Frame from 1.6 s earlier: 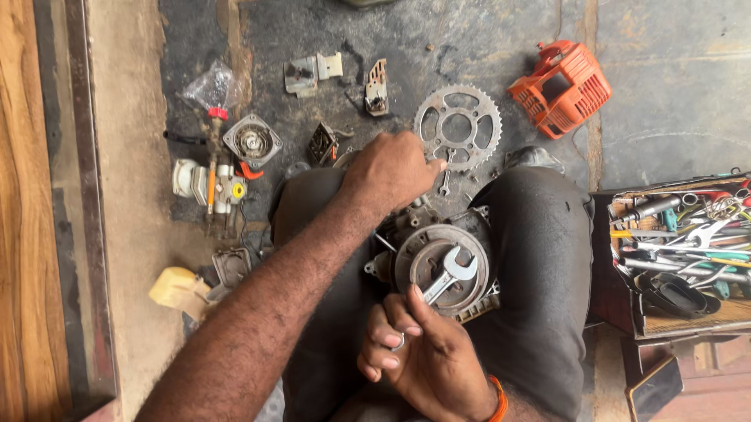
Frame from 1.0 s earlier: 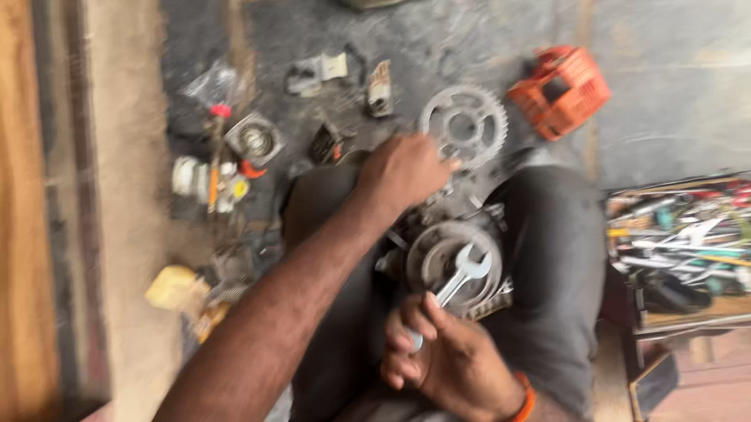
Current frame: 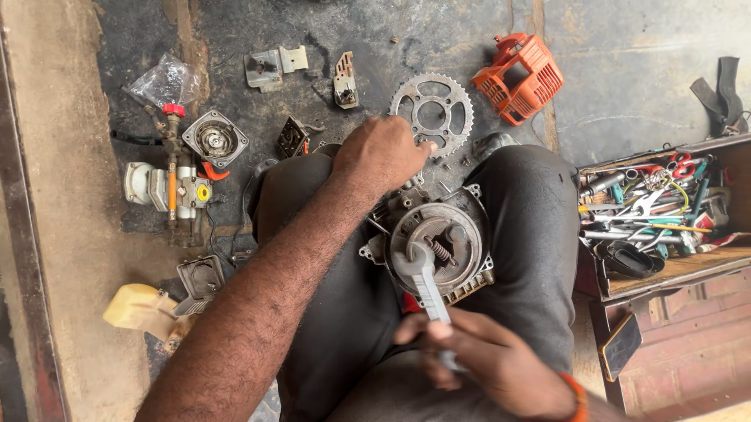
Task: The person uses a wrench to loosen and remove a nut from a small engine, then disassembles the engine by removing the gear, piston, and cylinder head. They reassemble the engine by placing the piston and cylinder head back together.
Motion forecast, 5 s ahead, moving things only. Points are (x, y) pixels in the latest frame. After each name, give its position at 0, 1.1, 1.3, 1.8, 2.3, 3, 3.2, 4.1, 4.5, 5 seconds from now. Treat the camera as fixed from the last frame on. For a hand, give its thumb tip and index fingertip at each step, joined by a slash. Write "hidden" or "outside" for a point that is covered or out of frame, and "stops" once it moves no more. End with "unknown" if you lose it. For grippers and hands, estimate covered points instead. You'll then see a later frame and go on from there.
silver open-ended wrench: (432, 299) (481, 293) (482, 294) (503, 305) (543, 245) (454, 321) (442, 308) (406, 271) (410, 274) (512, 247)
small engine with round clutch: (425, 234) (426, 243) (426, 246) (439, 259) (449, 257) (430, 235) stops
left hand: (433, 148)/(400, 153) (456, 156)/(407, 158) (460, 160)/(407, 157) (455, 164)/(414, 164) (476, 161)/(430, 165) (452, 142)/(411, 151) (455, 142)/(413, 147) (451, 140)/(406, 148) (444, 144)/(405, 151) (446, 146)/(404, 156)
right hand: (438, 327)/(406, 341) (492, 293)/(474, 333) (496, 283)/(493, 339) (515, 291)/(532, 351) (534, 231)/(576, 253) (462, 347)/(436, 324) (439, 316)/(408, 307) (409, 271)/(357, 258) (416, 271)/(369, 286) (552, 257)/(541, 258)

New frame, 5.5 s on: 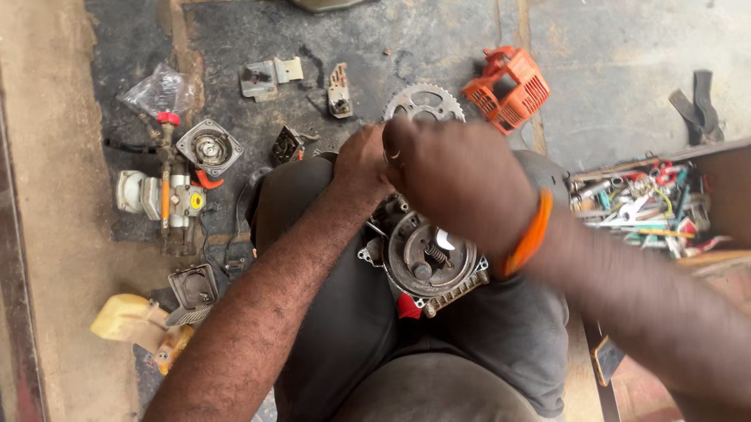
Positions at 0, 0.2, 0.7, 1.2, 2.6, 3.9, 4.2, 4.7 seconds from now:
silver open-ended wrench: (442, 237) (402, 201) (519, 292) (492, 276) (517, 250) (467, 321) (461, 315) (455, 319)
small engine with round clutch: (422, 249) (444, 211) (426, 235) (422, 238) (428, 240) stops
left hand: (428, 149)/(406, 150) (432, 155)/(397, 164) (444, 154)/(404, 164) (442, 153)/(402, 161) (447, 153)/(405, 160) (447, 152)/(407, 160) (445, 151)/(406, 161) (446, 152)/(407, 154)
right hand: (393, 171)/(417, 153) (390, 251)/(364, 202) (529, 325)/(523, 303) (533, 297)/(522, 293) (561, 253)/(553, 262) (502, 346)/(499, 336) (490, 342)/(480, 323) (478, 345)/(460, 343)

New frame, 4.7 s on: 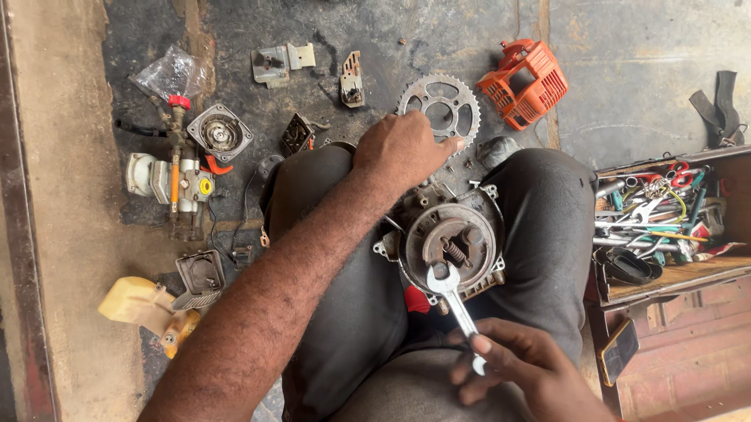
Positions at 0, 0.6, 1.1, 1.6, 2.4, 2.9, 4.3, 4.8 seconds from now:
silver open-ended wrench: (461, 314) (484, 191) (464, 321) (448, 290) (389, 173) (481, 291) (482, 146) (473, 173)
small engine with round clutch: (439, 231) (436, 231) (437, 236) (432, 232) (430, 250) (436, 231) (356, 131) (366, 141)
left hand: (460, 145)/(419, 146) (455, 147)/(416, 149) (465, 149)/(423, 151) (455, 147)/(413, 152) (449, 137)/(431, 134) (460, 148)/(416, 146) (312, 42)/(270, 18) (328, 57)/(293, 30)
right hand: (485, 342)/(465, 338) (521, 188)/(522, 168) (468, 353)/(445, 336) (445, 313)/(421, 318) (399, 188)/(403, 160) (499, 367)/(482, 323) (459, 127)/(446, 138) (464, 174)/(453, 184)

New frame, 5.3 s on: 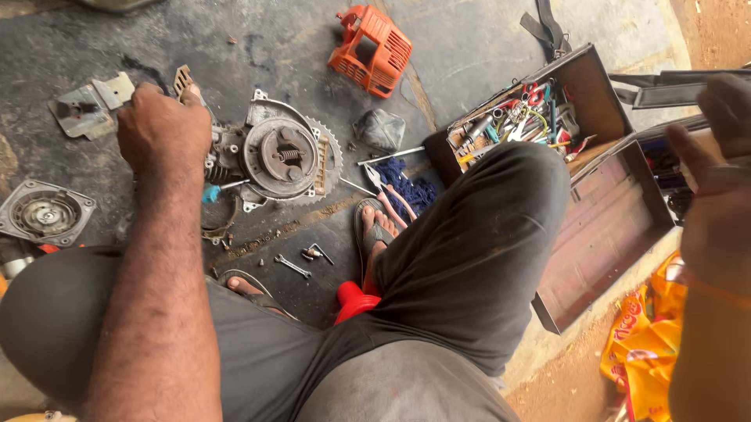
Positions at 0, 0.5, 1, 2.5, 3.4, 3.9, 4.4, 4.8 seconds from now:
silver open-ended wrench: (399, 158) (447, 167) (519, 180) (347, 164) (342, 163) (365, 121) (297, 65) (388, 52)
small engine with round clutch: (261, 152) (262, 149) (277, 147) (294, 150) (294, 150) (301, 147) stops
left hand: (192, 93)/(168, 106) (202, 92)/(175, 112) (231, 98)/(183, 94) (262, 126)/(208, 114) (259, 126)/(207, 117) (266, 124)/(211, 111) (272, 121)/(223, 114) (269, 123)/(217, 112)
right hand: (612, 203)/(583, 199) (502, 211)/(468, 221) (510, 211)/(495, 213) (348, 158)/(348, 163) (344, 152)/(344, 157) (373, 130)/(363, 117) (323, 76)/(276, 91) (381, 77)/(371, 66)

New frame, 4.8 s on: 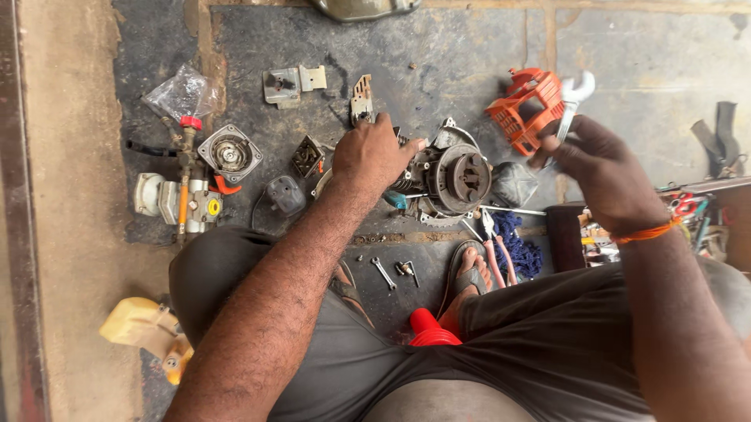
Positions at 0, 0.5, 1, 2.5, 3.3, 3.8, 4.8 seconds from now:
silver open-ended wrench: (564, 123) (533, 132) (532, 163) hidden (564, 162) (581, 187) (564, 166)
right hand: (547, 142)/(541, 129) (527, 120)/(507, 122) (525, 134)/(515, 146) (475, 161)/(494, 163) (470, 173)/(481, 162) (474, 170)/(492, 165) (471, 174)/(478, 159)

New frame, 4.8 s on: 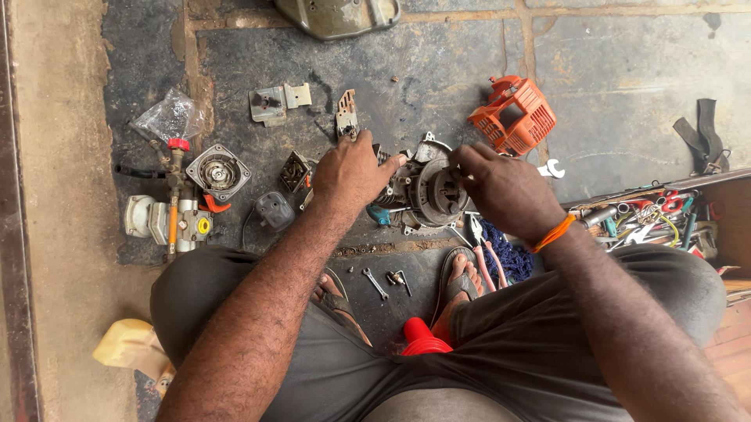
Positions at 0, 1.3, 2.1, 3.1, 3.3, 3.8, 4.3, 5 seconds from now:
silver open-ended wrench: (542, 170) (548, 203) (546, 202) (546, 203) (533, 191) (539, 193) (553, 201) (530, 193)
right hand: (453, 181)/(460, 166) (450, 217)/(463, 201) (448, 214)/(459, 200) (449, 212)/(462, 199) (452, 216)/(457, 197) (450, 217)/(456, 199) (451, 216)/(469, 199) (454, 218)/(462, 194)

